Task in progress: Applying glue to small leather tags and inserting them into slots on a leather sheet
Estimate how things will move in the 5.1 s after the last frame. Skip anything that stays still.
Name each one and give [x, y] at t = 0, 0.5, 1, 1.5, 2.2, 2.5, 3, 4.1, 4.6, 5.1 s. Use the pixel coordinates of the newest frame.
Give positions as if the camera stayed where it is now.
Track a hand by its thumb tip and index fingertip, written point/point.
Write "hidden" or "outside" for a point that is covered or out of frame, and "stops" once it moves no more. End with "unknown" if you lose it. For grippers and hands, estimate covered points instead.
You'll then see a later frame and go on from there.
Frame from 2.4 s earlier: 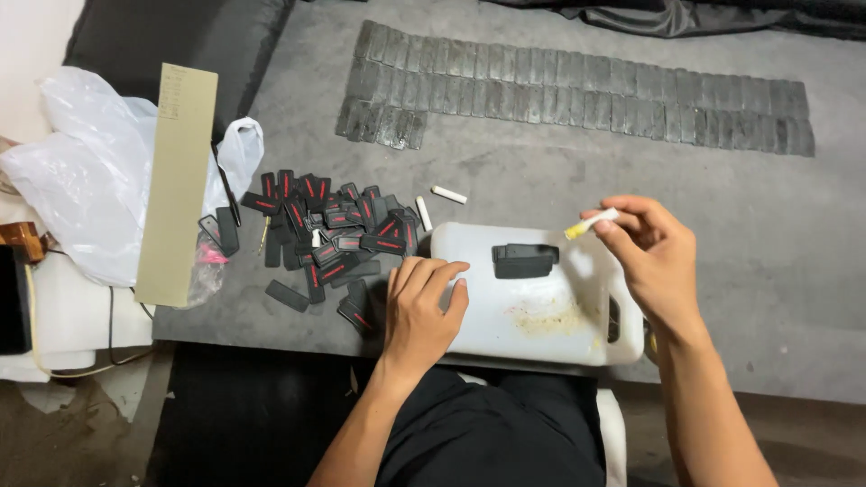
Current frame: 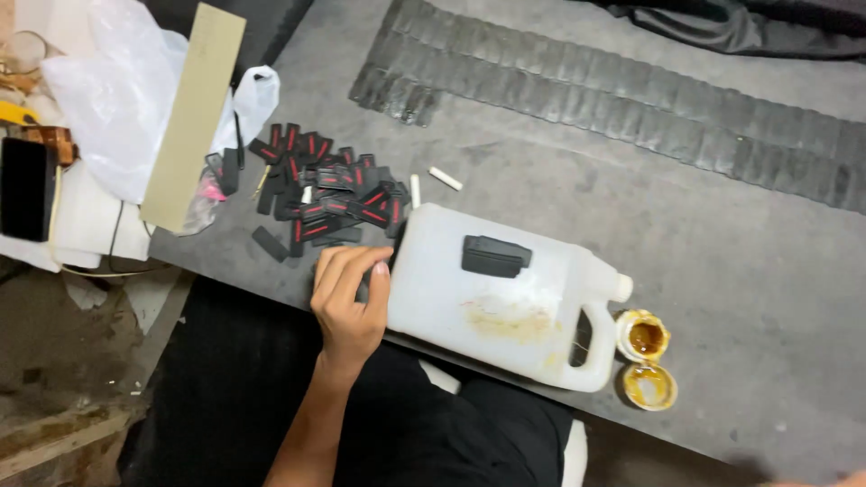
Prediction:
white applicator stick: [445, 179] [361, 216] [399, 210] [548, 388] [674, 411] [678, 403] [674, 401] [688, 389] [660, 332] [679, 331]
black leather tag: [491, 264] [491, 264] [491, 264] [491, 264] [481, 289] [481, 287] [485, 284] [512, 302] [516, 330] [512, 334]
black leather tag: [503, 250] [503, 250] [503, 250] [503, 250] [503, 250] [485, 268] [489, 277] stops
left hand: [377, 265]/[389, 258] [249, 371]/[263, 359] [266, 374]/[279, 362] [443, 331]/[440, 309] [483, 294]/[484, 289] [485, 290]/[488, 287] [486, 284]/[487, 280] [509, 299]/[506, 299] [510, 340]/[510, 327] [498, 350]/[491, 333]

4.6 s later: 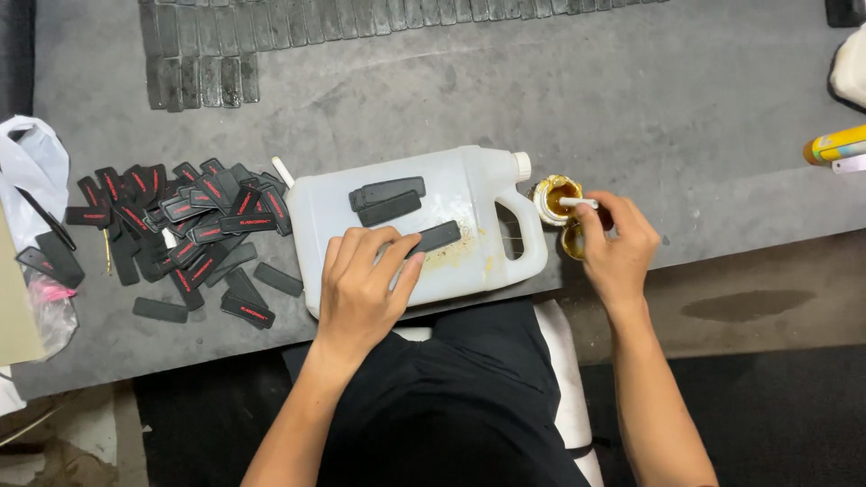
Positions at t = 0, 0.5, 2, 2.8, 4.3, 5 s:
white applicator stick: [579, 203] [600, 197] [443, 242] [421, 242] [438, 253] [401, 271]
left hand: [420, 251]/[416, 238] [412, 264]/[400, 249] [361, 262]/[373, 246] [351, 262]/[367, 248] [375, 273]/[379, 239] [341, 277]/[360, 235]
right hand: [581, 202]/[587, 195] [607, 197]/[612, 192] [441, 252]/[439, 245] [427, 246]/[423, 241] [440, 259]/[436, 257] [416, 273]/[407, 272]

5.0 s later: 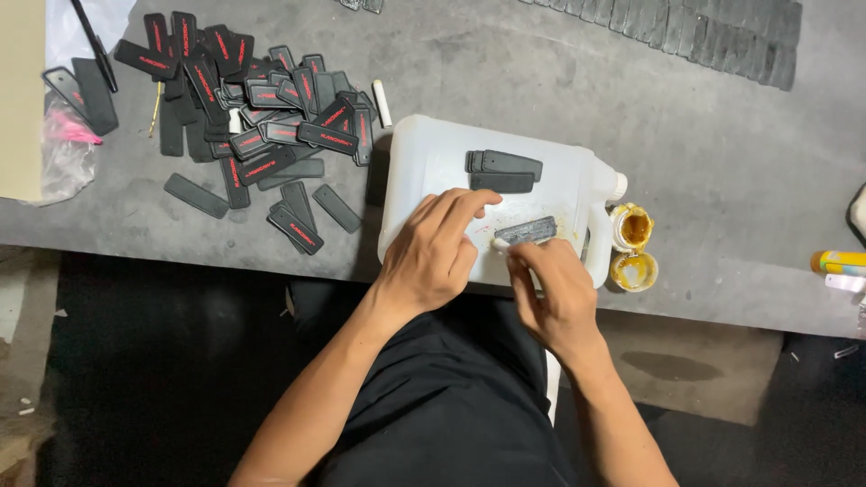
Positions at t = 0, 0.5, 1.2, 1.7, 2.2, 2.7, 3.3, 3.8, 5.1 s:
white applicator stick: [506, 248] [507, 237] [586, 229] [583, 217] [560, 244] [609, 272] [606, 101] [466, 20] outside
black leather tag: [525, 233] [525, 233] [525, 233] [527, 233] [527, 230] [532, 226] [419, 24] [399, 7] outside
left hand: [455, 234]/[497, 199] [456, 234]/[497, 198] [482, 239]/[505, 213] [505, 243]/[507, 226] [505, 244]/[506, 228] [506, 239]/[514, 222] [412, 46]/[407, 29] [402, 42]/[389, 26] [386, 24]/[377, 20]
right hand: [520, 254]/[514, 251] [525, 249]/[514, 247] [597, 234]/[594, 229] [593, 221]/[588, 215] [567, 257]/[564, 252] [622, 276]/[621, 269] [612, 106]/[619, 98] outside/[468, 10] outside

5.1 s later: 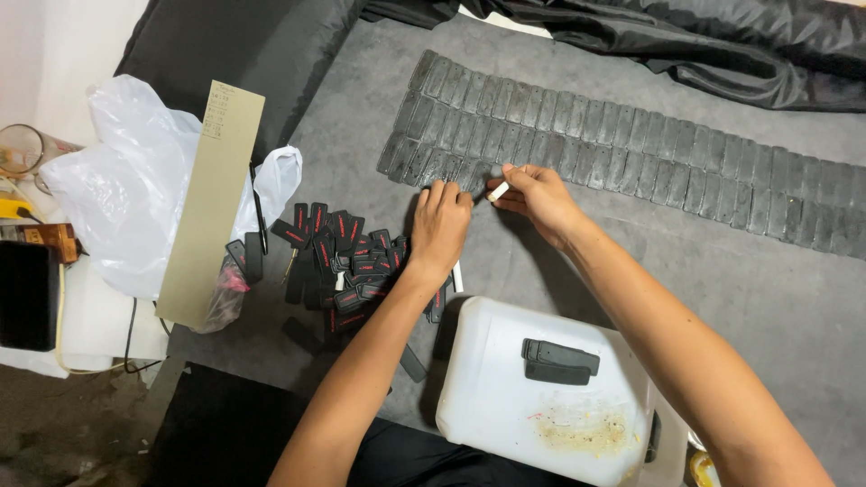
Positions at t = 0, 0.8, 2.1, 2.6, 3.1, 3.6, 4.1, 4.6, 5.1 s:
white applicator stick: [499, 191] [614, 234] [731, 430] outside outside [601, 446] [577, 448] [575, 437] [572, 438]
black leather tag: [556, 373] [556, 373] [584, 418] [587, 425] [589, 435] [582, 431] stops
left hand: [470, 208]/[462, 207] [509, 268]/[501, 260] [580, 437]/[581, 426] [578, 454]/[583, 441] [570, 457]/[575, 453] [558, 445]/[557, 439] [535, 426]/[554, 427] [527, 419]/[553, 415] [526, 418]/[552, 414]
right hand: [503, 166]/[503, 184] [625, 233]/[619, 228] [730, 429]/[737, 429] outside outside [615, 455]/[613, 447] [595, 461]/[585, 454] [592, 456]/[580, 449] [587, 455]/[575, 450]

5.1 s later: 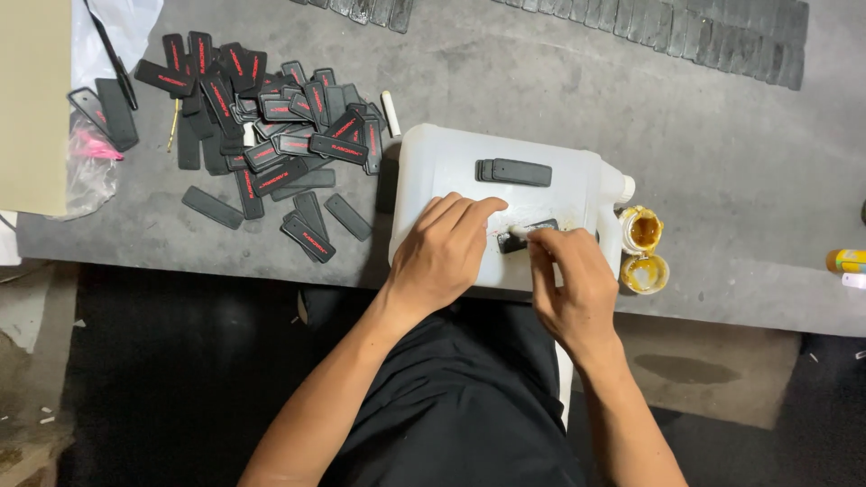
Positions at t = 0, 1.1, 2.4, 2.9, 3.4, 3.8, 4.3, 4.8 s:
white applicator stick: [522, 233] [559, 245] [575, 225] [569, 230] [555, 243] [560, 241] [524, 257] [563, 234]
left hand: [478, 214]/[504, 205] [482, 215]/[506, 207] [506, 236]/[511, 218] [509, 245]/[507, 231] [501, 239]/[507, 221] [497, 233]/[506, 218] stops
right hand: [538, 246]/[527, 240] [568, 254]/[562, 251] [586, 227]/[582, 223] [584, 245]/[575, 238] [564, 254]/[558, 249] [569, 253]/[561, 249] [536, 266]/[531, 261] [574, 248]/[565, 240]

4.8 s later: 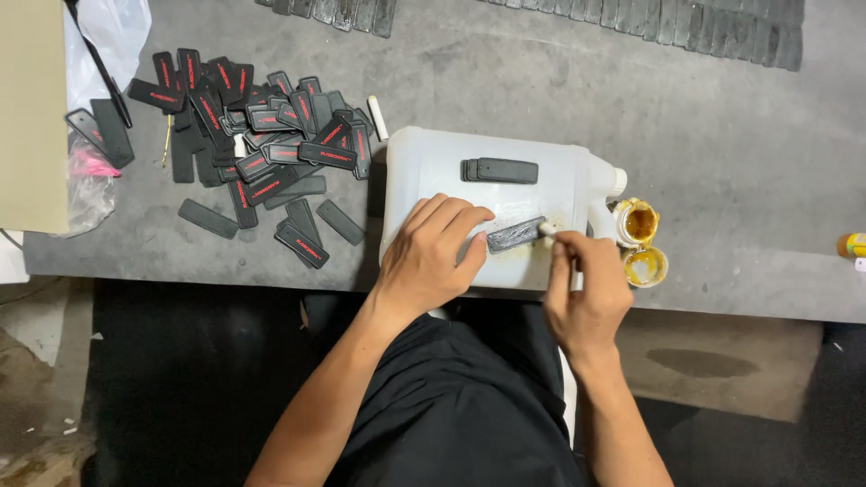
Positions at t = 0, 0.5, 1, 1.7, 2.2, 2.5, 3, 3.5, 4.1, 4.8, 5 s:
white applicator stick: [551, 231] [540, 249] [611, 266] [573, 81] [454, 30] [445, 13] outside outside outside [705, 239] [692, 227]
black leather tag: [517, 234] [519, 235] [519, 230] [425, 40] [420, 35] [415, 36] [398, 14] [397, 9] [404, 12] stops
black leather tag: [509, 170] [509, 170] [509, 170] [509, 170] [509, 170] [509, 170] [509, 170] [509, 170] [509, 170] [524, 193] [519, 215]
left hand: [484, 230]/[492, 217] [499, 249]/[500, 226] [499, 242]/[506, 221] [422, 64]/[414, 44] [414, 64]/[401, 53] [404, 61]/[399, 55] [399, 48]/[400, 47] [395, 42]/[397, 41] [415, 75]/[412, 65] [512, 210]/[513, 182] [512, 244]/[513, 207]
right hand: [562, 244]/[552, 237] [540, 265]/[537, 260] [621, 271]/[622, 265] [580, 84]/[579, 74] outside/[456, 21] outside/[449, 3] outside outside outside [712, 246]/[713, 236] [693, 235]/[703, 222]

